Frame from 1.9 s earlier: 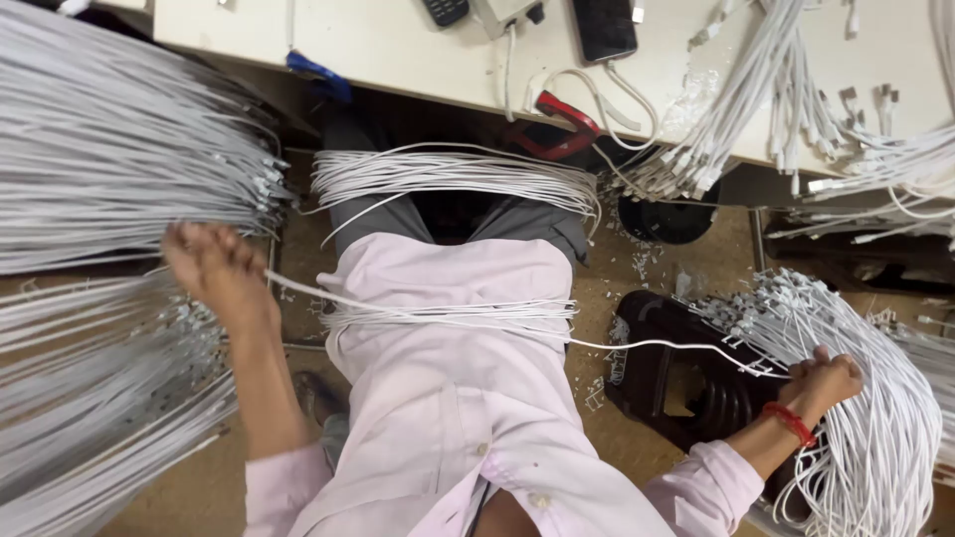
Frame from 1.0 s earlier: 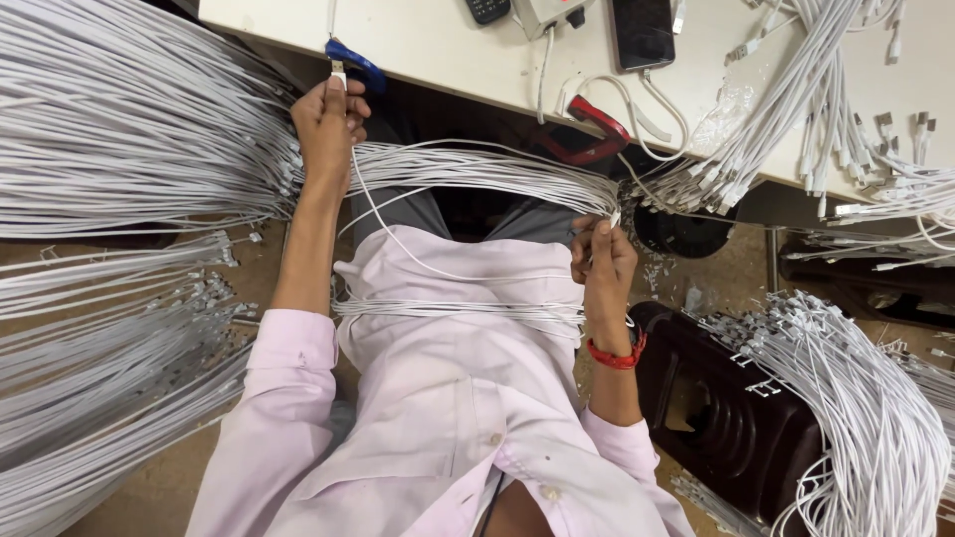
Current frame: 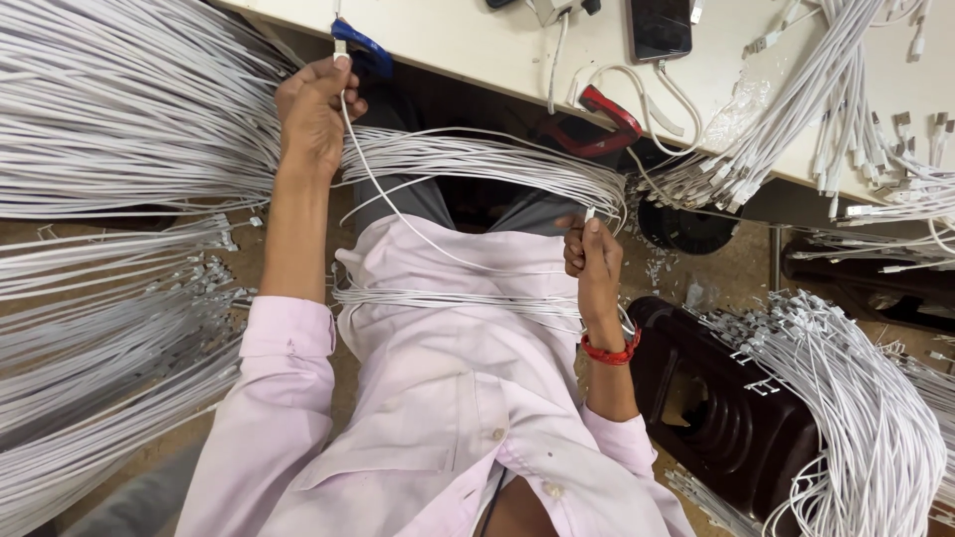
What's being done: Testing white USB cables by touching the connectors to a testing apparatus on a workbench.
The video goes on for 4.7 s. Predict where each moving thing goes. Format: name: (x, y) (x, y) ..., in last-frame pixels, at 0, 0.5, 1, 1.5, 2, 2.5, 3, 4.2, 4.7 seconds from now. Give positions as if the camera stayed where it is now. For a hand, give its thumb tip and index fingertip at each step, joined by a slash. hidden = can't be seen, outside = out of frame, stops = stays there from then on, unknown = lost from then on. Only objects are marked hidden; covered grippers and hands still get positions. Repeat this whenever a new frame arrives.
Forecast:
white USB cable: (451, 257) (449, 250) (464, 244) (473, 246) (474, 247) (479, 246) stops
left hand: (345, 58)/(347, 63) (342, 57)/(343, 63) (340, 52)/(340, 56) (335, 52)/(338, 66) (333, 51)/(337, 73) (324, 46)/(352, 79) (324, 43)/(346, 83) (322, 51)/(344, 87) (325, 47)/(345, 78)
right hand: (595, 219)/(559, 227) (589, 218)/(556, 233) (581, 162)/(556, 178) (575, 132)/(549, 145) (573, 124)/(545, 136) (568, 117)/(539, 130) (570, 114)/(540, 135) (568, 122)/(537, 141) (568, 129)/(541, 146)

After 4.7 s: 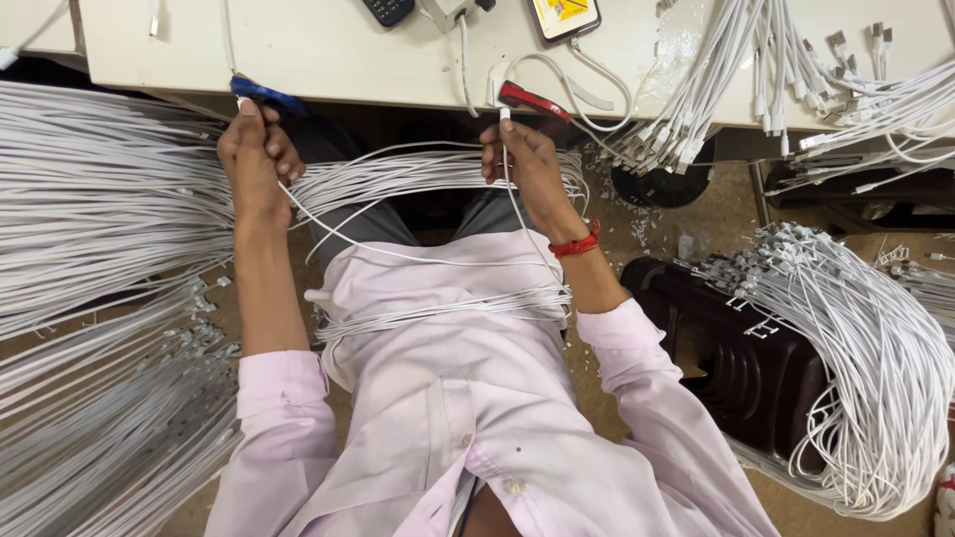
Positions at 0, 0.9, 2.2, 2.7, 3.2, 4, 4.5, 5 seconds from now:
white USB cable: (440, 263) (441, 260) (476, 244) (456, 242) stops
white USB cable: hidden hidden hidden hidden hidden (453, 315) (467, 331) (478, 316)
left hand: (244, 99)/(273, 123) (242, 100)/(275, 127) (202, 321)/(228, 319) (293, 289)/(306, 295) (371, 253)/(364, 244) (361, 314)/(380, 311) (310, 334)/(327, 338) (241, 358)/(257, 357)
right hand: (506, 121)/(485, 143) (508, 129)/(490, 155) (754, 228)/(730, 229) (654, 239)/(646, 242) (519, 289)/(512, 282) (507, 311)/(512, 304) (586, 298)/(584, 297) (725, 293)/(718, 303)

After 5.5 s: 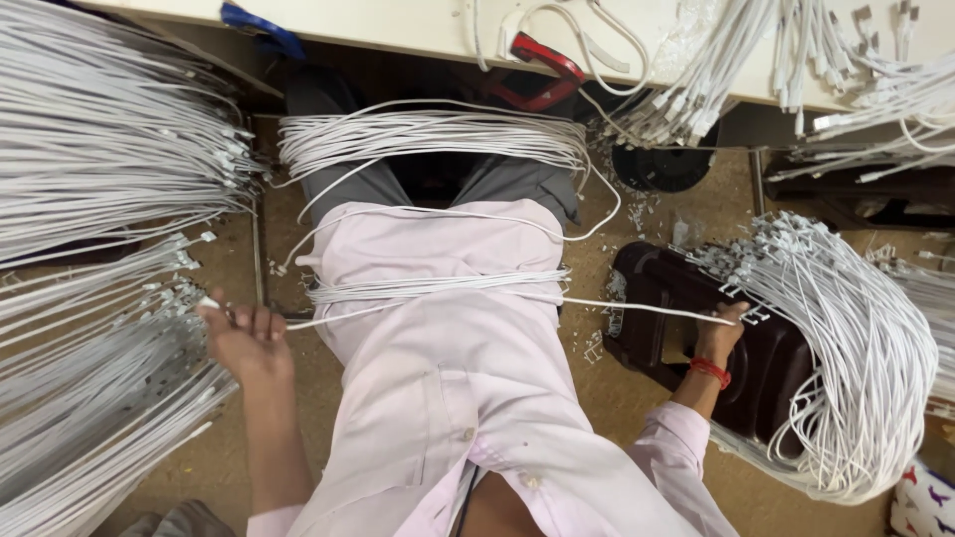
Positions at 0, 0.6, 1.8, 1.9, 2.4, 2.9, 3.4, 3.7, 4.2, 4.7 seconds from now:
white USB cable: (470, 291) (504, 308) (497, 302) (497, 302) (496, 298) (494, 295) (494, 290) (484, 270) stops
left hand: (200, 311)/(226, 295) (263, 116)/(272, 108) (268, 48)/(279, 74) (265, 50)/(281, 65) (251, 37)/(281, 76) (243, 33)/(258, 79) (249, 32)/(266, 76) (246, 31)/(269, 77) (244, 34)/(269, 84) (245, 36)/(271, 85)
right hand: (745, 298)/(717, 306) (603, 174)/(611, 161) (520, 157)/(530, 140) (519, 158)/(529, 143) (515, 160)/(524, 145) (513, 160)/(522, 145) (517, 144)/(529, 139) (523, 112)/(532, 112) (524, 103)/(534, 104) (522, 105)/(532, 102)

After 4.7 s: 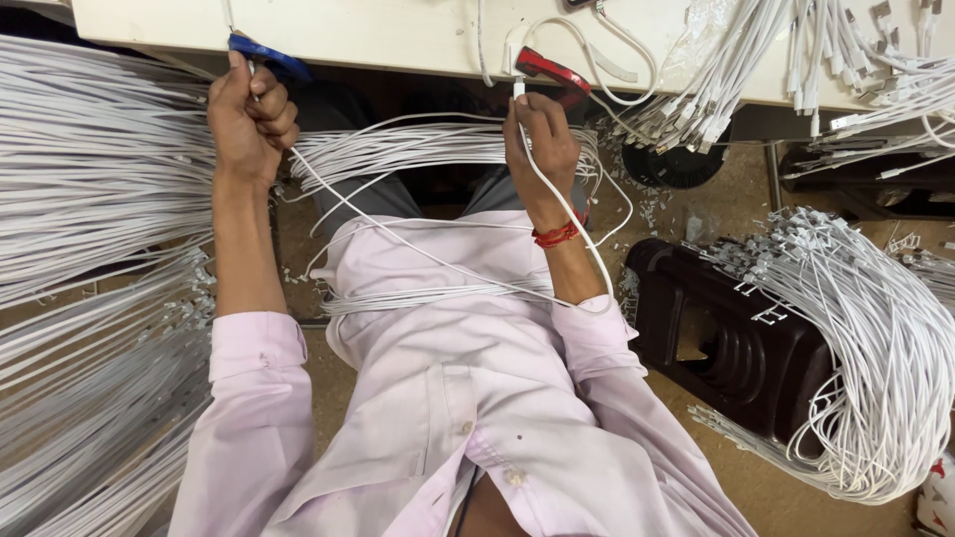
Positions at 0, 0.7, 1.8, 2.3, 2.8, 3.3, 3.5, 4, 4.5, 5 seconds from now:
left hand: (227, 48)/(256, 96) (223, 48)/(250, 94) (201, 90)/(290, 105) (267, 207)/(357, 195) (333, 220)/(356, 227) (347, 220)/(353, 234) (337, 223)/(347, 234) (263, 120)/(292, 114) (225, 72)/(271, 89) (244, 89)/(270, 106)
right hand: (510, 108)/(520, 105) (511, 105)/(521, 105) (502, 112)/(515, 97) (552, 230)/(562, 222) (571, 242)/(575, 240) (542, 186)/(547, 182) (535, 181)/(529, 190) (524, 92)/(489, 112) (519, 89)/(497, 117) (622, 148)/(587, 164)

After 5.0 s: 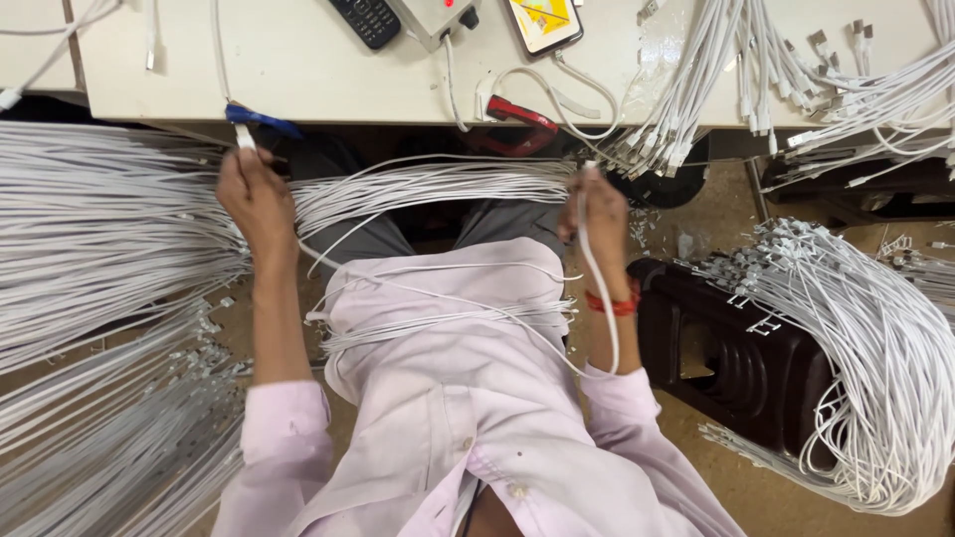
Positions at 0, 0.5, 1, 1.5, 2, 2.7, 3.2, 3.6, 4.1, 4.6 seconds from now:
white USB cable: (470, 303) (445, 241) (450, 241) (441, 268) stops
white USB cable: hidden hidden hidden hidden (437, 325) (438, 336) (470, 367) (497, 336) (460, 292) (439, 307)
left hand: (245, 147)/(270, 161) outside/(32, 336) (198, 394)/(222, 378) (278, 326)/(275, 331) (366, 287)/(381, 291) (419, 368)/(406, 367) (276, 410)/(233, 420) (223, 322)/(241, 325) (161, 232)/(177, 224) (243, 144)/(256, 125)
right hand: (595, 171)/(565, 187) (848, 201)/(801, 201) (697, 269)/(680, 270) (609, 228)/(615, 216) (482, 323)/(483, 317) (475, 323)/(482, 311) (732, 285)/(737, 280) (822, 284)/(810, 291) (810, 275)/(809, 262) (606, 178)/(582, 178)

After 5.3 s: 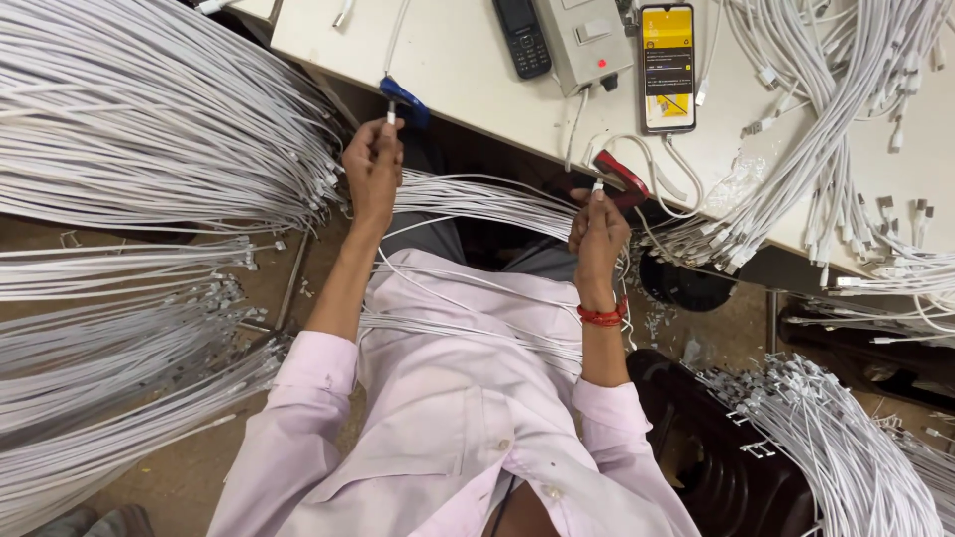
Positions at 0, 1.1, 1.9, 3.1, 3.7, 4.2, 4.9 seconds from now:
white USB cable: (466, 306) (464, 324) (478, 321) stops
left hand: (394, 125)/(403, 126) (378, 111)/(402, 132) (374, 107)/(398, 126) stops

